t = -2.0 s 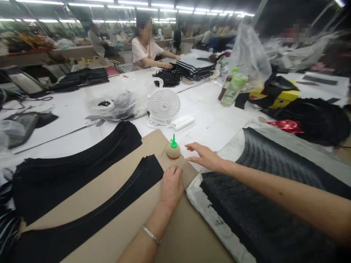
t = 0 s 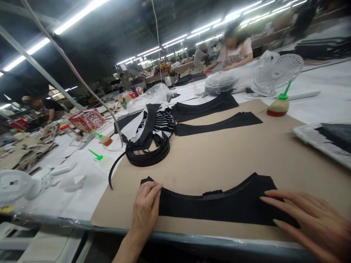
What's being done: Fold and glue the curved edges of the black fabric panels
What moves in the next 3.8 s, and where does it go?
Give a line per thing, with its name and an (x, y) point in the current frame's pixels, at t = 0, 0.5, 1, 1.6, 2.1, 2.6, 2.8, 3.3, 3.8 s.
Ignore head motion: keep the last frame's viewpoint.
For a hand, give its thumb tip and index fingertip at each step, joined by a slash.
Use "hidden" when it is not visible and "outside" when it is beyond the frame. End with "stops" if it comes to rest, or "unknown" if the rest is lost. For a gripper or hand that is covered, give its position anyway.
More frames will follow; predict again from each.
left hand: (159, 193)/(165, 187) (196, 198)/(201, 201) (198, 195)/(202, 200) (192, 187)/(196, 190) (195, 197)/(201, 199) (193, 196)/(198, 192) (191, 190)/(197, 193) (192, 203)/(204, 199) (194, 207)/(204, 199)
right hand: (278, 217)/(260, 200) (222, 212)/(210, 208) (221, 212)/(211, 206) (222, 212)/(211, 206) (221, 211)/(209, 203) (222, 211)/(210, 204) (222, 211)/(211, 205) (221, 212)/(209, 204) (218, 212)/(211, 203)

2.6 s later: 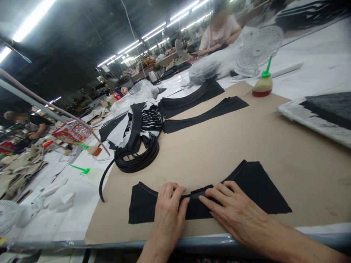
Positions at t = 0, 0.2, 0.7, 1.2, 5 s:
amber glue bottle with green nozzle: (263, 85) (263, 85) (263, 85) (263, 85) (229, 179)
curved black fabric panel: (201, 207) (201, 207) (200, 207) (200, 208) (194, 209)
left hand: (183, 197)/(188, 192) (181, 191)/(187, 192) (182, 204)/(194, 198) (184, 208)/(194, 198) (182, 220)/(187, 202)
right hand: (214, 207)/(201, 202) (213, 207)/(201, 203) (212, 208)/(199, 202) (209, 209)/(201, 201) (223, 183)/(226, 184)

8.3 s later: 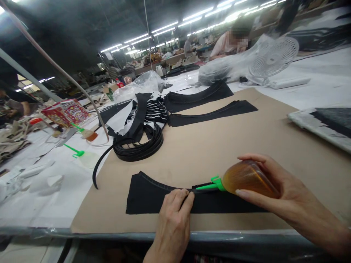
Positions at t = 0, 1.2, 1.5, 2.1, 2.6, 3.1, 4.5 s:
amber glue bottle with green nozzle: (244, 180) (231, 177) (237, 176) (238, 176) (238, 175) (236, 176) (239, 176)
right hand: (237, 188)/(238, 161) (219, 183)/(220, 158) (224, 182)/(225, 157) (225, 180)/(224, 157) (224, 179)/(223, 158) (223, 179)/(222, 158) (230, 179)/(228, 158)

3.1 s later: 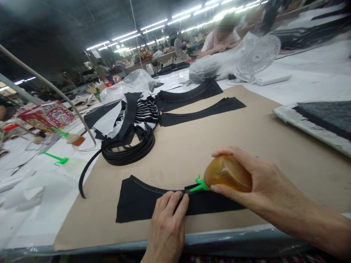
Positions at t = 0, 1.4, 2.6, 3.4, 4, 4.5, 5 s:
amber glue bottle with green nozzle: (225, 175) (228, 175) (256, 170) (245, 172) (227, 173) (235, 170) (233, 172)
right hand: (213, 180)/(211, 158) (219, 179)/(217, 157) (238, 175)/(240, 152) (228, 176)/(231, 157) (221, 174)/(223, 158) stops

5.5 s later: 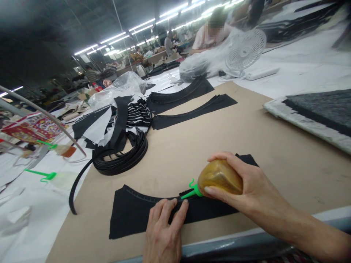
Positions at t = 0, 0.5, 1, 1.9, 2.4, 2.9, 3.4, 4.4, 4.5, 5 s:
amber glue bottle with green nozzle: (218, 180) (235, 181) (257, 175) (262, 174) (253, 182) (242, 184) (236, 185) (237, 186) (232, 187) (227, 188)
right hand: (209, 183)/(211, 163) (225, 183)/(228, 162) (243, 179)/(246, 158) (245, 178)/(249, 156) (239, 184)/(244, 162) (230, 185)/(235, 165) (224, 185)/(230, 166) (223, 187)/(229, 166) (221, 188)/(226, 167) (217, 190)/(221, 168)

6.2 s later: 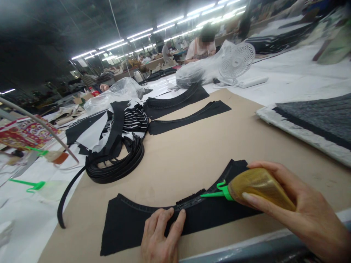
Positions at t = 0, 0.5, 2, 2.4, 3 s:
amber glue bottle with green nozzle: (257, 190) (251, 185) hidden (319, 143) (290, 137)
left hand: (167, 227)/(183, 211) (168, 226)/(183, 211) (166, 229)/(178, 215) (175, 234)/(188, 214) (187, 228)/(197, 206)
right hand: (244, 192)/(248, 169) (244, 181)/(239, 164) unknown

